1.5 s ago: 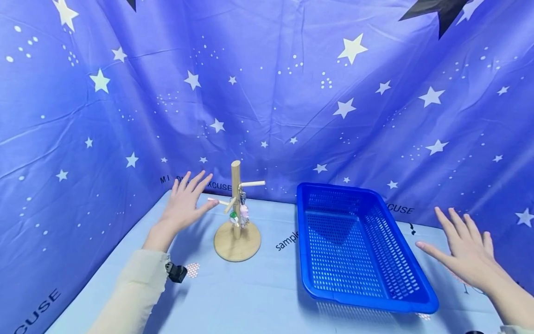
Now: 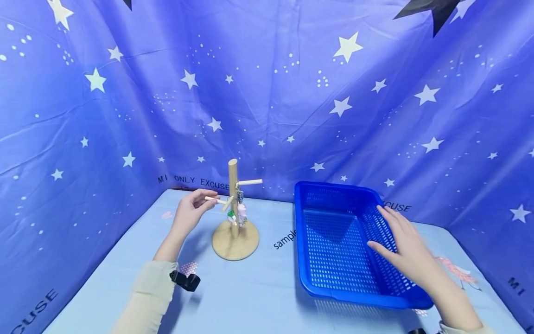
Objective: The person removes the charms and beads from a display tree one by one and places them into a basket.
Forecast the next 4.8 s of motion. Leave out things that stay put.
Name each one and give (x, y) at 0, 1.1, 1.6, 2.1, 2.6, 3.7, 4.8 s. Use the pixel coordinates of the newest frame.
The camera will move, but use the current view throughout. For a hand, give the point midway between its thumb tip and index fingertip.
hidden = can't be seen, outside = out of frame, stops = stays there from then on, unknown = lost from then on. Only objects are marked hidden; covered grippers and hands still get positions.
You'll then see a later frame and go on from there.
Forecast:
right hand: (378, 224) (314, 220) (286, 222) (266, 218) (253, 218) (245, 206) (243, 208)

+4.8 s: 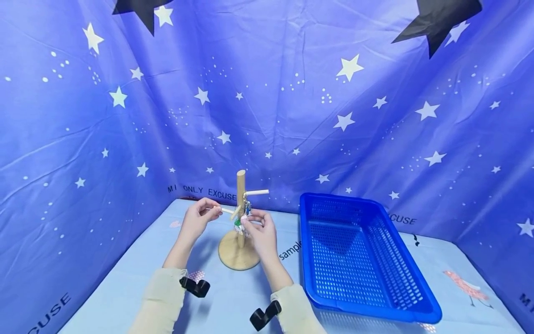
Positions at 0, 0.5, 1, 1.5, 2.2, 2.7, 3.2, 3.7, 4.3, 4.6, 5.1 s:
pink charm keychain: (249, 215) (249, 215) (249, 217) (248, 218) (249, 218) (250, 215) (256, 216) (260, 218) (265, 219) (270, 218) (276, 218)
right hand: (250, 217) (250, 216) (248, 205) (247, 197) (250, 199) (256, 197) (261, 197) (267, 196) (272, 193) (276, 193) (282, 194)

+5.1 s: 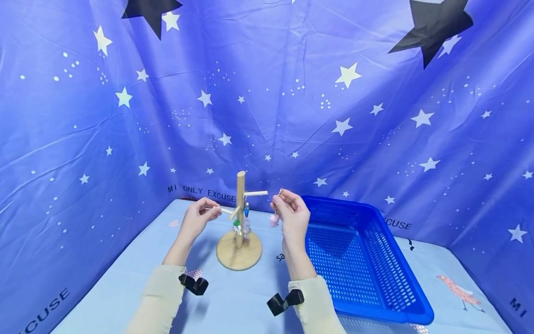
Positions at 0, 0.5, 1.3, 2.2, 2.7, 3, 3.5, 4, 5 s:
pink charm keychain: (275, 218) (283, 218) (302, 216) (327, 212) (333, 216) (331, 219) (331, 234) (324, 237) (323, 238)
right hand: (281, 195) (290, 194) (309, 192) (336, 189) (341, 196) (339, 200) (333, 219) (325, 228) (321, 232)

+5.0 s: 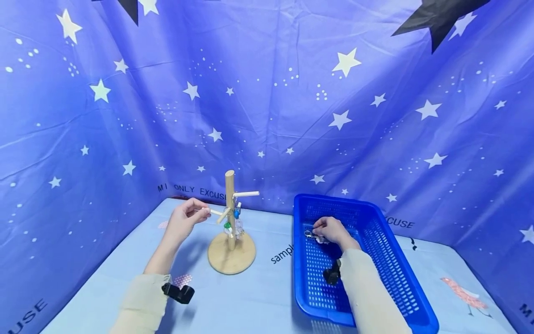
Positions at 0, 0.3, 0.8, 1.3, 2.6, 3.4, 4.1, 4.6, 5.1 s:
right hand: (319, 232) (318, 225) (314, 215) (311, 206) (286, 203) (263, 205) (245, 210) (239, 208) (239, 209)

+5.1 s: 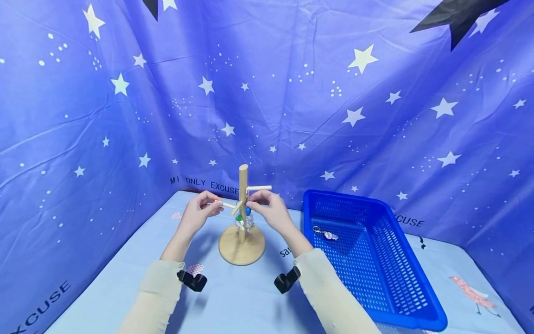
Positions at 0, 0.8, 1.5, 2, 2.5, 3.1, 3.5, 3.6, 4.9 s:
blue charm keychain: (249, 209) (259, 201) (266, 202) (275, 201) (287, 203) (317, 213) (329, 217) (330, 218) (347, 231)
right hand: (251, 203) (260, 192) (266, 190) (276, 188) (288, 192) (320, 203) (333, 207) (334, 208) (359, 221)

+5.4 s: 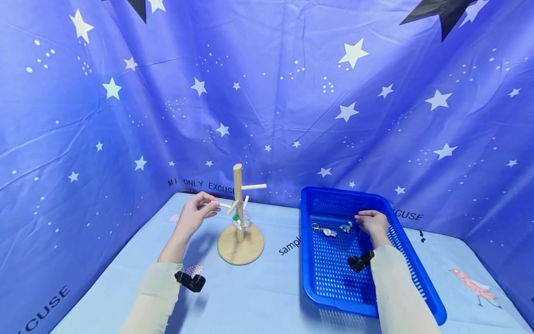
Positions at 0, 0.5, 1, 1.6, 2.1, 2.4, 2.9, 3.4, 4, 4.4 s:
right hand: (363, 219) (358, 208) (345, 194) (318, 188) (287, 194) (271, 198) (249, 209) (243, 207) stops

